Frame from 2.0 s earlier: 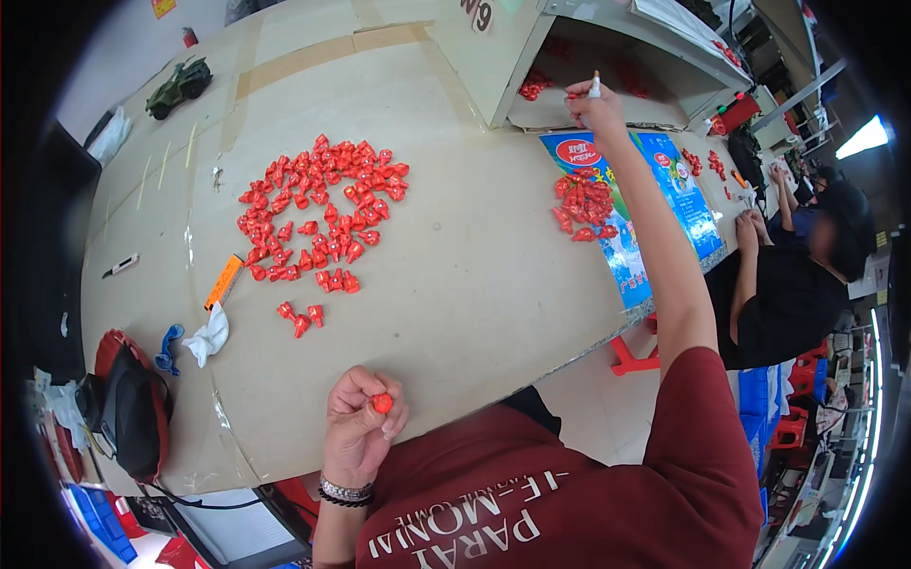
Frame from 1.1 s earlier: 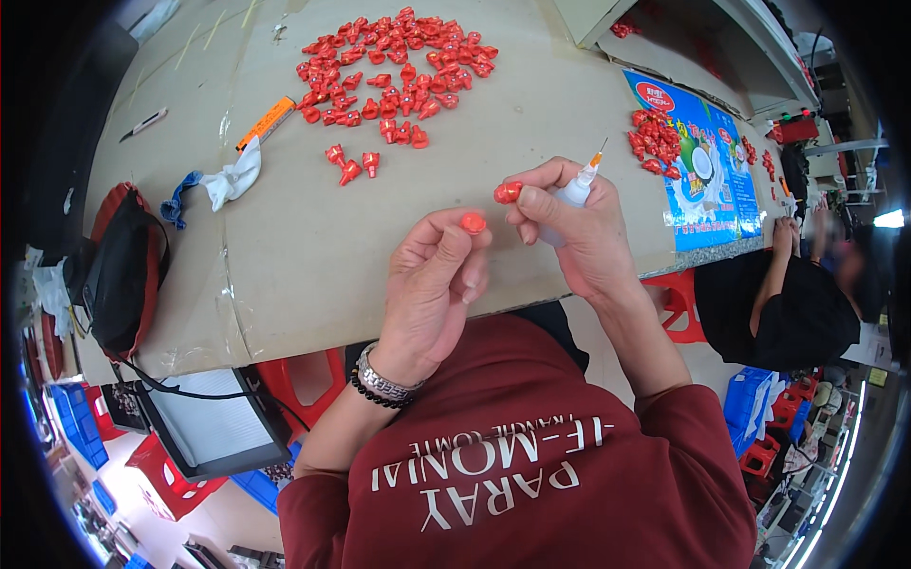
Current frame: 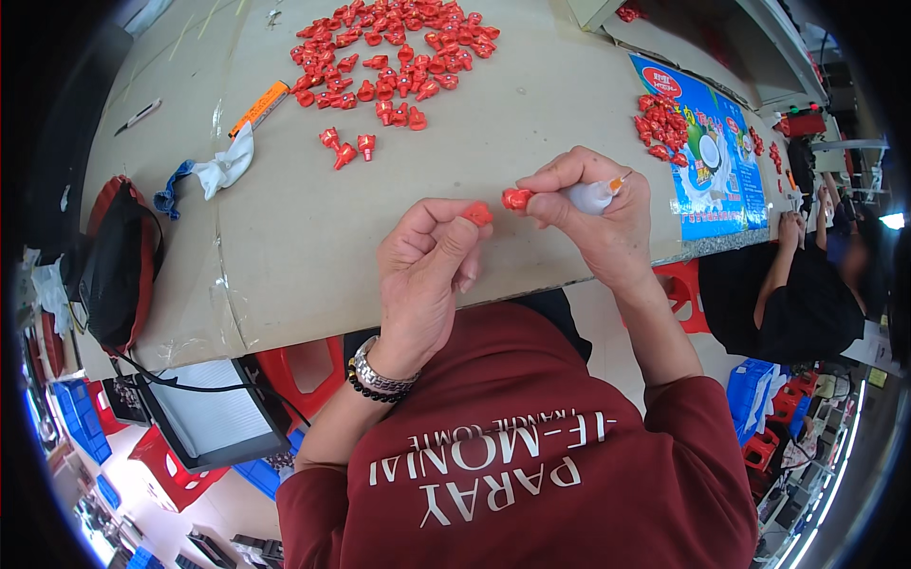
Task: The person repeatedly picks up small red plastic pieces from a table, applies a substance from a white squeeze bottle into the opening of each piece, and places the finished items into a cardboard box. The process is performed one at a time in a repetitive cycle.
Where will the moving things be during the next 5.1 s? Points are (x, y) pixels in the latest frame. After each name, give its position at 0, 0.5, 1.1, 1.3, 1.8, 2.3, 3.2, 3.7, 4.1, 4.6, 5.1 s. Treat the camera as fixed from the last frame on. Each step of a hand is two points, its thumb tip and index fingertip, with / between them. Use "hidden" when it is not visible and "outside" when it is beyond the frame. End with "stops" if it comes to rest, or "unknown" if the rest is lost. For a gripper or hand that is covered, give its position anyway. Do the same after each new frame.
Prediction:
white squeeze glue bottle: (588, 198) (572, 209) (569, 214) (562, 218) (553, 224) (554, 232) (566, 246) (565, 258) stops
red plastic socket piece: (477, 215) (482, 221) (486, 224) (482, 224) (485, 228) (493, 230) (499, 225) (503, 231) stops
red plastic figure head: (517, 199) (500, 212) (502, 217) (497, 218) (499, 223) (506, 225) (511, 228) stops
left hand: (463, 217)/(476, 210) (478, 228)/(478, 218) (477, 233)/(479, 227) (480, 232)/(473, 224) (479, 240)/(475, 229) (485, 237)/(482, 226) (482, 236)/(485, 230) (486, 239)/(493, 240) stops
right hand: (534, 198)/(529, 192) (516, 203)/(518, 208) (511, 211)/(517, 215) (506, 213)/(510, 218) (497, 223)/(509, 229) (503, 231)/(511, 231) (504, 248)/(511, 220) (505, 251)/(519, 235) (510, 243)/(517, 232) stops

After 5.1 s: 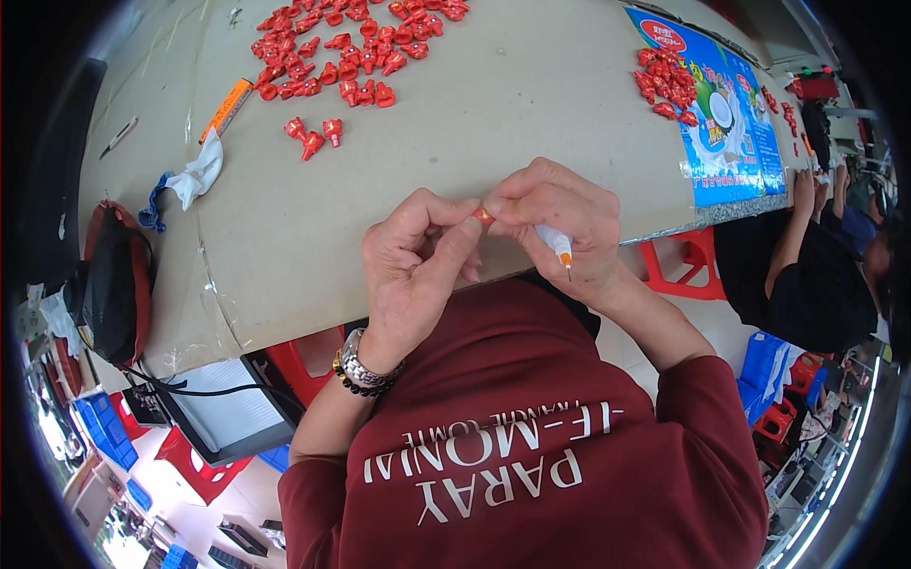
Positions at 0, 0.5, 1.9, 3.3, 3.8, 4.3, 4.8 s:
white squeeze glue bottle: (554, 239) (659, 147) (561, 155) (530, 194) stops
red plastic socket piece: (480, 215) (598, 133) (641, 130) stops
red plastic figure head: (488, 218) (613, 128) (649, 125) stops
red plastic socket piece: (332, 131) (332, 131) (370, 154) (428, 195) stops
red plastic socket piece: (310, 144) (310, 144) (374, 200) (425, 244) stops
red plastic socket piece: (295, 128) (295, 128) (355, 206) (411, 257) stops
left hand: (471, 221)/(478, 218) (391, 170)/(376, 137) (338, 147)/(383, 131) (410, 206)/(430, 182) (414, 204)/(433, 190) unknown
right hand: (502, 219)/(500, 213) (624, 134)/(626, 125) (530, 166)/(528, 114) (537, 209)/(538, 189) (543, 206)/(542, 189) (549, 206)/(540, 194) (537, 209)/(546, 184)

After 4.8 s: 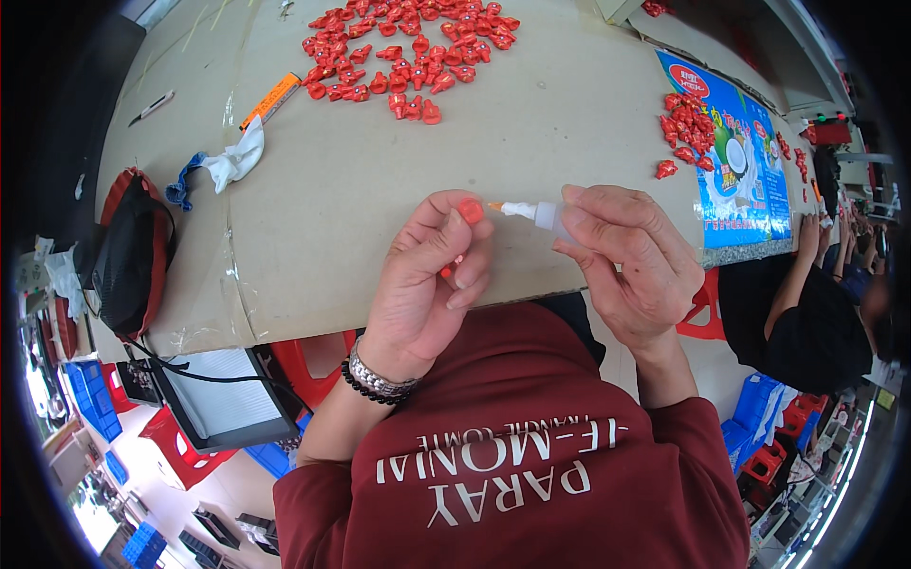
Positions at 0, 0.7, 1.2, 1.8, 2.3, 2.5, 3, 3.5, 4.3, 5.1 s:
white squeeze glue bottle: (565, 220) (567, 229) (557, 234) (557, 235) (567, 227) (564, 227) (562, 225) (727, 88) (677, 23) (683, 97)
red plastic socket piece: (470, 211) (460, 209) (461, 210) (461, 210) (463, 208) (465, 210) (466, 213) (449, 211) (456, 214) (482, 208)
red plastic figure head: hidden hidden hidden hidden hidden hidden hidden hidden (653, 23) (657, 74)
left hand: (454, 218)/(470, 205) (451, 215)/(451, 193) unknown
right hand: (566, 236)/(579, 215) (567, 244)/(583, 224) (556, 252)/(574, 230) (558, 251)/(574, 230) (566, 245)/(586, 225) (562, 243)/(582, 222) (580, 236)/(578, 224) (694, 76)/(708, 72) (655, 27)/(660, 22) (668, 74)/(653, 59)

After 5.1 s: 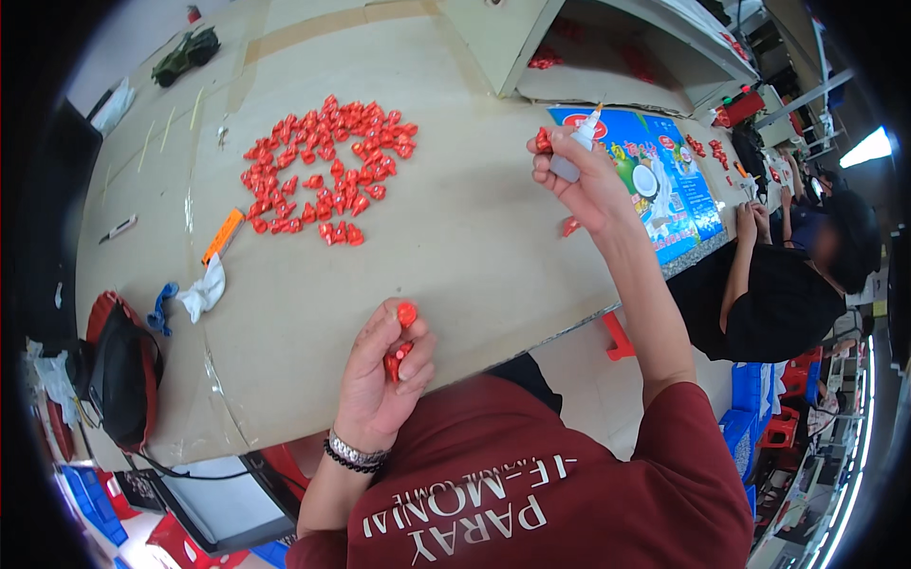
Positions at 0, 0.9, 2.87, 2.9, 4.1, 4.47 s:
white squeeze glue bottle: (571, 154) (466, 293) (473, 332) (473, 332) (472, 325) (573, 228)
red plastic socket piece: (407, 313) (385, 333) (414, 333) (414, 332) (417, 326) (518, 226)
red plastic figure head: (544, 141) (397, 319) (422, 335) (422, 335) (429, 324) (531, 222)
left hand: (389, 318)/(404, 314) (388, 324)/(398, 319) (418, 331)/(415, 340) (418, 331)/(415, 339) (411, 336)/(405, 321) (392, 311)/(392, 283)
right hand: (552, 138)/(538, 126) (423, 308)/(419, 291) (431, 339)/(433, 324) (431, 338)/(432, 324) (432, 333)/(431, 318) (539, 226)/(545, 221)

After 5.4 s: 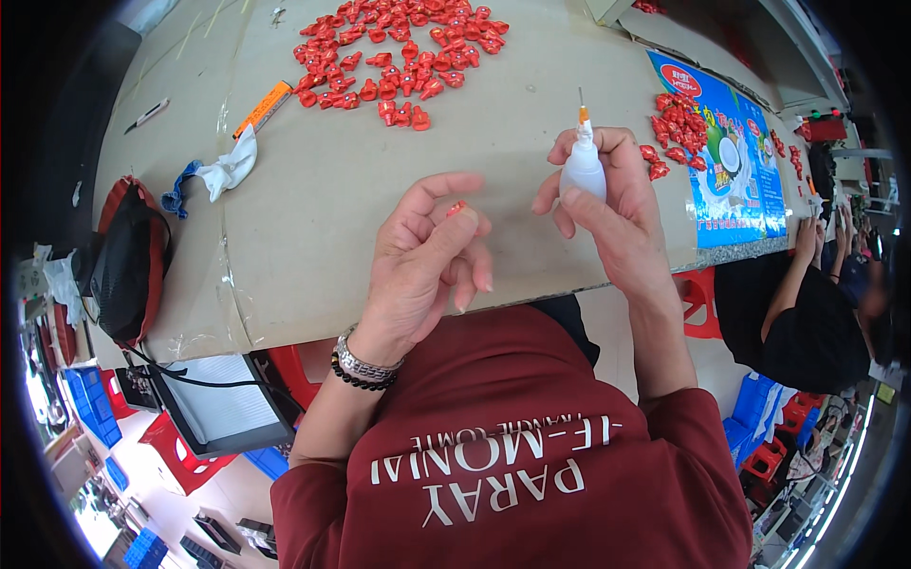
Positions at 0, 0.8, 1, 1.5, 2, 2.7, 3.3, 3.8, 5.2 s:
white squeeze glue bottle: (582, 174) (608, 181) (608, 188) (604, 194) (597, 233) (573, 239) (569, 240) (570, 240) (585, 250)
red plastic socket piece: (455, 212) (446, 205) (460, 213) (457, 211) (466, 219) (472, 221) stops
red plastic socket piece: hidden (427, 272) (428, 271) (428, 272) (442, 283) (448, 287) hidden hidden hidden
left hand: (463, 212)/(481, 188) (433, 207)/(449, 210) (439, 217)/(451, 210) (423, 202)/(448, 203) (446, 222)/(468, 198) (448, 220)/(479, 205) (450, 224)/(480, 201) (452, 224)/(485, 203) (459, 219)/(486, 204)
right hand: (567, 191)/(575, 149) (603, 192)/(622, 156) (617, 197)/(621, 166) (615, 204)/(618, 173) (585, 252)/(618, 227) (549, 263)/(581, 242) (541, 259)/(574, 247) (537, 262)/(572, 249) (558, 269)/(600, 259)

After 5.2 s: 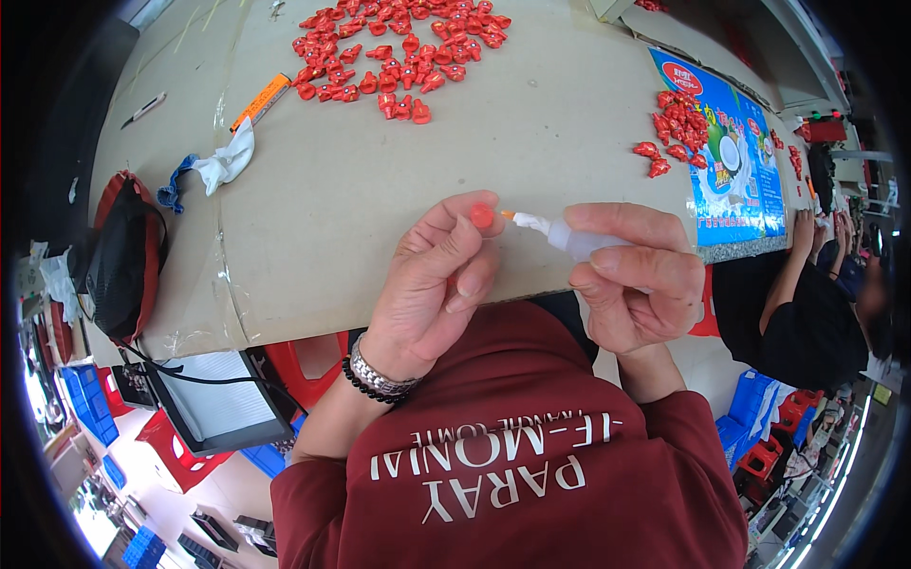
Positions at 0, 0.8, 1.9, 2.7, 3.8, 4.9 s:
white squeeze glue bottle: (591, 246) (585, 245) (716, 99) (667, 16) (587, 185) (567, 204)
red plastic socket piece: (481, 216) (467, 213) (447, 206) (455, 226) (470, 206) (477, 224)
red plastic figure head: hidden hidden hidden (652, 12) (509, 195) (495, 223)
left hand: (461, 214)/(488, 198) (461, 220)/(461, 198) (430, 209)/(449, 197) (443, 225)/(456, 216) (457, 208)/(471, 194) (470, 229)/(469, 226)
right hand: (563, 265)/(606, 255) (558, 265)/(599, 252) (693, 105)/(715, 88) (649, 20)/(653, 13) (525, 203)/(518, 183) (508, 231)/(500, 211)

